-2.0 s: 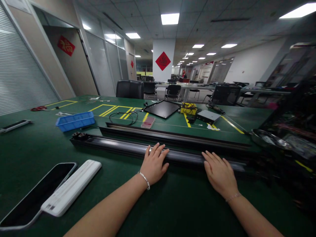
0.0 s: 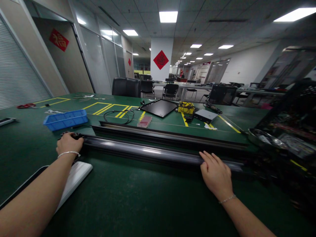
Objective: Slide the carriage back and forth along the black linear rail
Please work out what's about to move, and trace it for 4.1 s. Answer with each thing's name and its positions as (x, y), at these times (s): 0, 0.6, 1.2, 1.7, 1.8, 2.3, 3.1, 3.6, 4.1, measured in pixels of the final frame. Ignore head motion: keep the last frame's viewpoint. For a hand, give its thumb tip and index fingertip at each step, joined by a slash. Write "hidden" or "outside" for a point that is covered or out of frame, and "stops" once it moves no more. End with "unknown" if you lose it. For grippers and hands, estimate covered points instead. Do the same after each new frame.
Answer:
small black rail carriage: (78, 136) (79, 136) (80, 136) (81, 136) (82, 136) (83, 136) (85, 137) (86, 137) (87, 137)
left hand: (85, 137)/(75, 134) (87, 136)/(75, 135) (85, 137)/(77, 135) (87, 137)/(79, 136) (88, 137)/(80, 136) (90, 136)/(82, 137) (91, 137)/(82, 139) (92, 138)/(84, 141) (94, 137)/(83, 138)

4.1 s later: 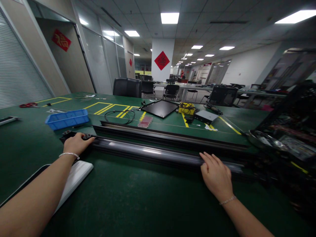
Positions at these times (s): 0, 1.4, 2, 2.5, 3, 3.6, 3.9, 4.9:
small black rail carriage: (88, 137) (92, 138) (93, 137) (95, 138) (96, 138) stops
left hand: (94, 137)/(84, 138) (97, 137)/(88, 140) (100, 138)/(90, 140) unknown

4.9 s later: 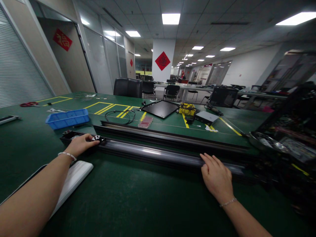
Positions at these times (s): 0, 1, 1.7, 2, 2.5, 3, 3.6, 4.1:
small black rail carriage: (98, 139) (101, 139) (102, 140) (102, 140) (103, 140) (104, 140) stops
left hand: (99, 141)/(93, 142) (101, 142)/(98, 134) (103, 143)/(104, 133) (104, 143)/(104, 135) (106, 142)/(99, 141) stops

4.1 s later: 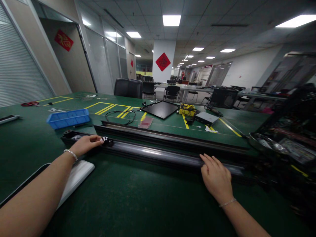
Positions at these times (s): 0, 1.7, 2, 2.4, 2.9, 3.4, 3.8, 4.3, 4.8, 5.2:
left hand: (105, 141)/(102, 142) (109, 142)/(102, 142) (110, 143)/(104, 142) stops

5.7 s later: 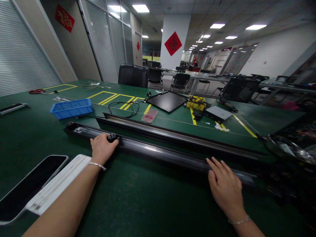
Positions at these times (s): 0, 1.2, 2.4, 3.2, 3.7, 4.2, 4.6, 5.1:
left hand: (117, 140)/(110, 138) (117, 140)/(111, 138) (120, 141)/(114, 141) stops

